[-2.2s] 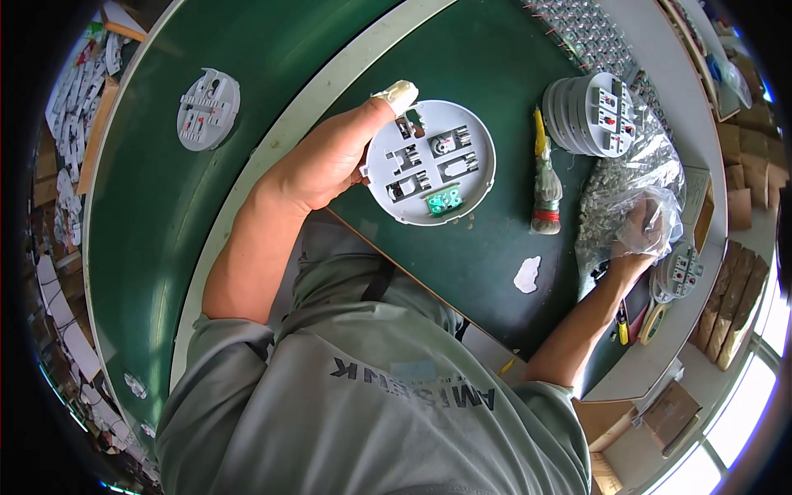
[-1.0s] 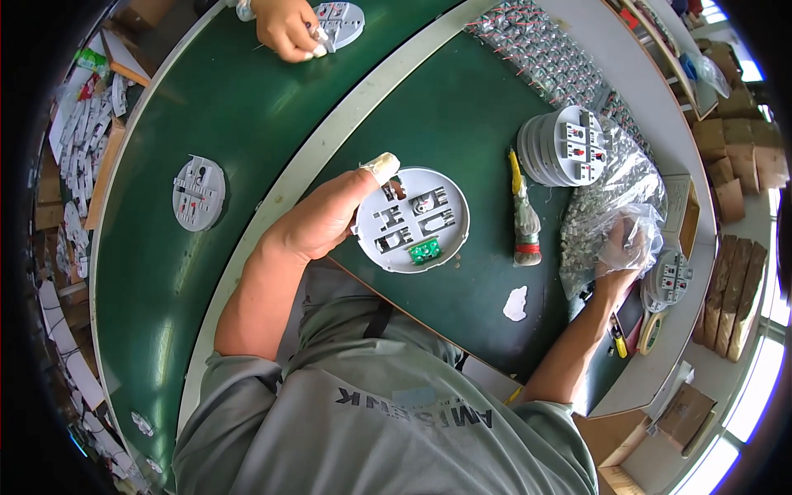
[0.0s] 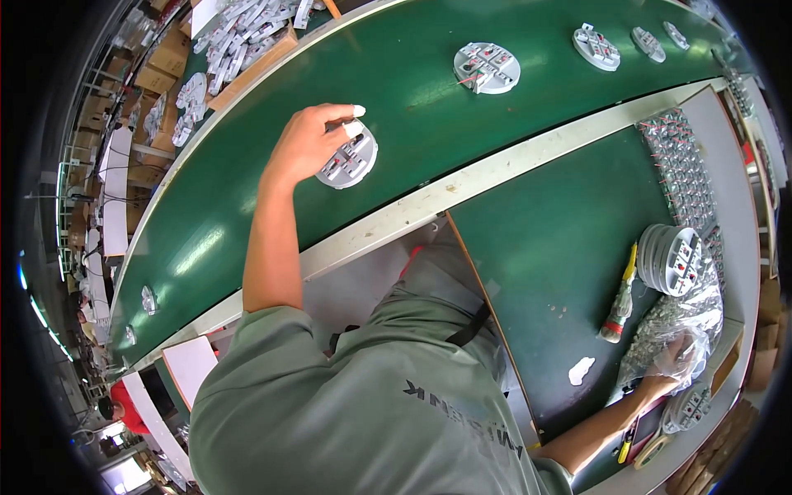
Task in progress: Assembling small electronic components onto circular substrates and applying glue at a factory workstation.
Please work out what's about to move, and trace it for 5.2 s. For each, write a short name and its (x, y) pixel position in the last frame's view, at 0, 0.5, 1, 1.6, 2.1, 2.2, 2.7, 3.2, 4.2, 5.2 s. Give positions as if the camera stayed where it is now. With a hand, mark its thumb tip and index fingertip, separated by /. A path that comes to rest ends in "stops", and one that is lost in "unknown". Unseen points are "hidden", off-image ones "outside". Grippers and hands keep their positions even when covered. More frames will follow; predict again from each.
round grey plastic disc: (346, 155) (421, 178) (560, 268) (570, 269) (576, 264) (572, 266) (560, 265) (575, 262) (588, 255) (590, 255)
small metal component with red wires: hidden hidden hidden hidden hidden hidden hidden hidden (620, 176) (623, 256)
left hand: (350, 126)/(350, 110) (379, 139)/(385, 128) (527, 235)/(525, 215) (534, 298)/(581, 225) (543, 300)/(583, 220) (543, 302)/(579, 225) (532, 303)/(562, 225) (548, 298)/(580, 224) (557, 290)/(591, 216) (553, 267)/(576, 180)
right hand: (681, 339)/(688, 335) (678, 339)/(678, 340) (679, 343)/(684, 344) (584, 307)/(595, 298) (568, 288)/(583, 277) (560, 292)/(577, 281) (551, 297)/(563, 281) (667, 189)/(661, 159) (618, 186)/(626, 175) (615, 260)/(628, 247)

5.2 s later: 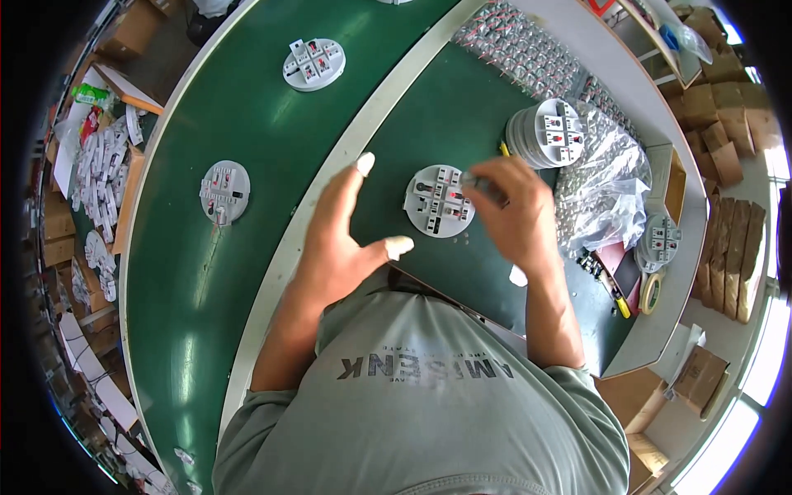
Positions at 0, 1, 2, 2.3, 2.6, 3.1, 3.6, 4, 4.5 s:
glue bottle with yellow nozzle: (517, 207) (517, 207) (440, 236) (502, 222) (471, 219) (524, 205) (509, 199) stops
small metal component with red wires: (473, 182) (422, 209) (421, 210) (420, 210) (421, 211) (420, 206) hidden hidden hidden
left hand: (401, 236)/(371, 157) (422, 237)/(414, 170) (426, 237)/(419, 174) (431, 242)/(414, 175) (428, 242)/(416, 171) (429, 239)/(416, 169) (422, 236)/(410, 169) (445, 240)/(425, 165) (442, 244)/(448, 181)
right hand: (466, 190)/(474, 171) (432, 224)/(427, 197) (419, 231)/(426, 206) (456, 224)/(478, 203) (447, 220)/(466, 200) (498, 220)/(519, 196) (451, 214)/(449, 204) (539, 235)/(546, 219) (606, 209)/(608, 200)

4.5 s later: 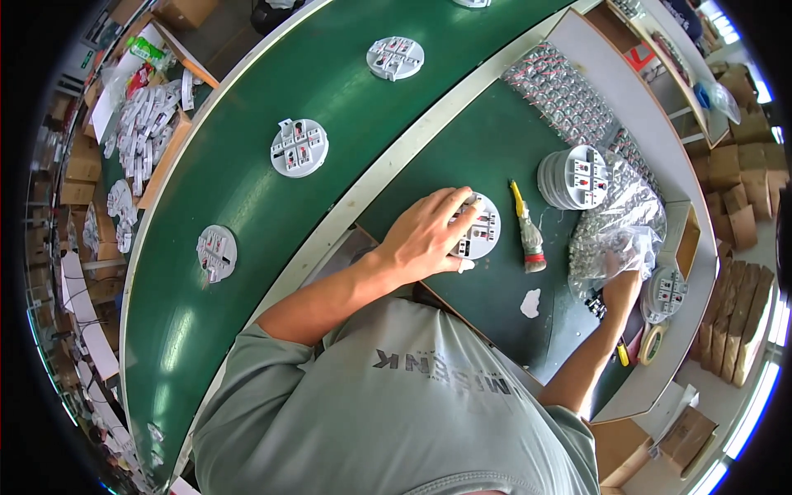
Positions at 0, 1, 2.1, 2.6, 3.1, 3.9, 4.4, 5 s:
round grey plastic disc: (470, 225) (447, 219) (441, 213) (438, 208) (434, 200) (330, 101) stops
round grey plastic disc: (299, 147) (299, 147) (299, 147) (299, 147) (299, 147) (299, 147) (279, 213) (480, 205)
left hand: (461, 264)/(476, 205) (420, 174)/(431, 209) (415, 177)/(429, 201) (418, 170)/(435, 200) (445, 202)/(450, 202) (261, 173)/(247, 154) (251, 191)/(253, 179) (451, 199)/(461, 181)
right hand: (619, 255)/(623, 247) (629, 247)/(624, 249) (627, 250)/(629, 250) (629, 248)/(638, 249) (632, 252)/(646, 243) (625, 248)/(632, 247) (622, 280)/(626, 275) (495, 229)/(500, 217)

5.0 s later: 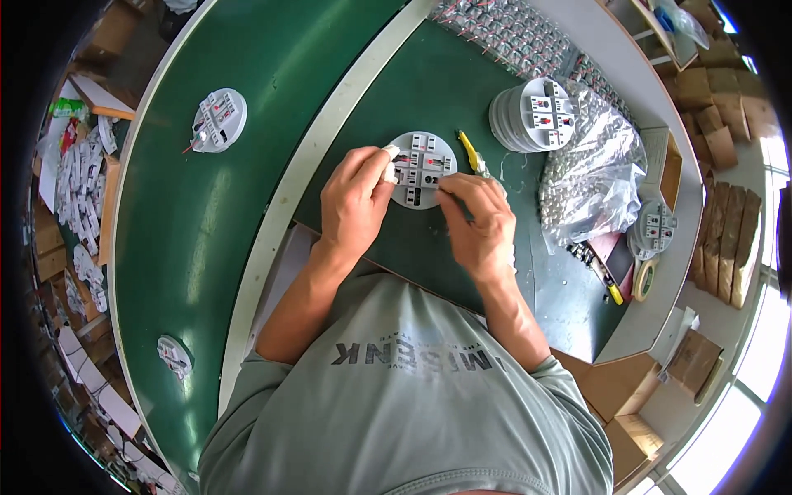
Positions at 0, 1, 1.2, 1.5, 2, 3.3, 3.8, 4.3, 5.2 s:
round grey plastic disc: (420, 170) (414, 166) (417, 171) (419, 171) (420, 170) (411, 178) (404, 184) (404, 181) (392, 182)
glue bottle with yellow nozzle: (483, 173) (483, 173) (483, 173) (483, 173) (483, 173) (483, 173) (483, 173) (489, 195) (429, 201)
small metal component with red wires: hidden hidden hidden (454, 10) (453, 128) (389, 203) (389, 199) (388, 197) (381, 195)
left hand: (383, 171)/(388, 149) (411, 231)/(383, 161) (412, 239)/(386, 164) (416, 239)/(392, 168) (421, 230)/(392, 154) (397, 214)/(383, 155) (401, 222)/(376, 156) (405, 221)/(371, 148) (393, 217)/(367, 154)
right hand: (440, 196)/(443, 182) (510, 29)/(501, 15) (485, 15)/(471, 2) (468, 18)/(453, 4) (459, 140)/(451, 118) (404, 215)/(391, 198) (420, 203)/(418, 176) (453, 205)/(475, 166) (402, 206)/(416, 179)

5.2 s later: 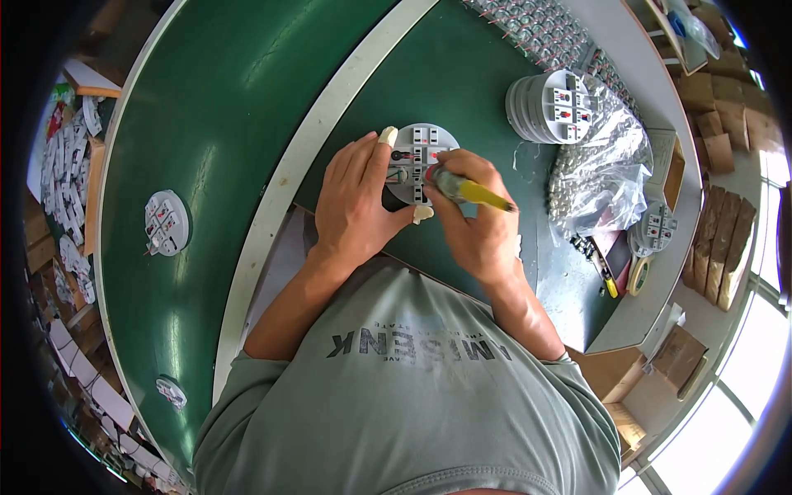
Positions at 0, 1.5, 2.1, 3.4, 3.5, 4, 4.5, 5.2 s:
round grey plastic disc: (421, 165) (416, 163) (418, 149) hidden hidden hidden hidden hidden
round grey plastic disc: (270, 17) (270, 17) (270, 17) (270, 17) (270, 17) (270, 17) (240, 69) (421, 164)
glue bottle with yellow nozzle: (455, 187) (494, 162) (505, 157) (525, 163) (507, 145) (502, 132) (495, 89) (495, 89)
left hand: (407, 200)/(388, 133) (405, 207)/(383, 117) (422, 179)/(396, 107) unknown
right hand: (425, 190)/(446, 163) (511, 156)/(498, 138) (510, 167)/(518, 145) (530, 170)/(529, 164) (513, 159)/(512, 153) (498, 151)/(514, 135) (613, 200)/(616, 190) (582, 169)/(587, 162)

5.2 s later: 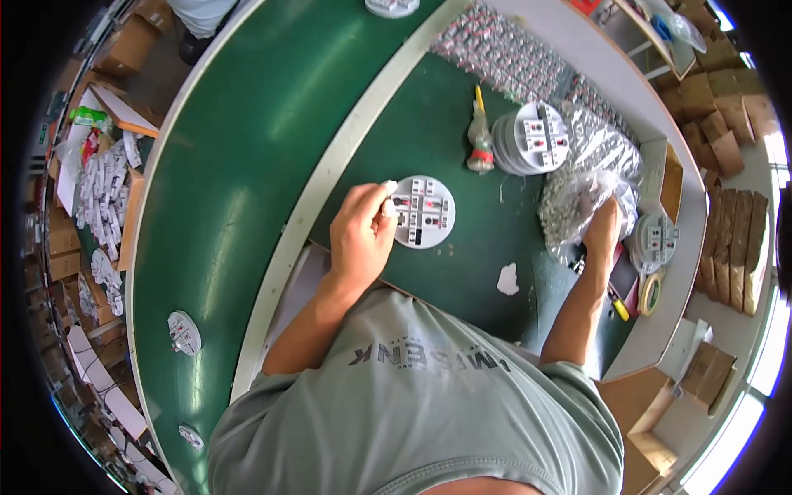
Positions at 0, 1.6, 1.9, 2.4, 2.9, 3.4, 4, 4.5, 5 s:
round grey plastic disc: (420, 212) (432, 218) (429, 219) (430, 217) (432, 213) (431, 212) (428, 217) (440, 204) (430, 213)
small metal component with red wires: hidden hidden hidden (487, 57) (430, 132) (414, 225) hidden hidden hidden
left hand: (387, 211)/(390, 187) (423, 261)/(407, 195) (424, 262)/(406, 195) (425, 259)/(406, 193) (429, 255)/(410, 187) (418, 249)/(406, 182) (413, 253)/(400, 186) (420, 250)/(400, 181) (426, 253)/(404, 176)
right hand: (584, 199)/(590, 191) (516, 53)/(508, 39) (492, 45)/(484, 37) (485, 66)/(485, 57) (442, 140)/(441, 123) (424, 231)/(424, 220) (416, 249)/(408, 235) (453, 190)/(464, 162) (454, 156)/(475, 152)

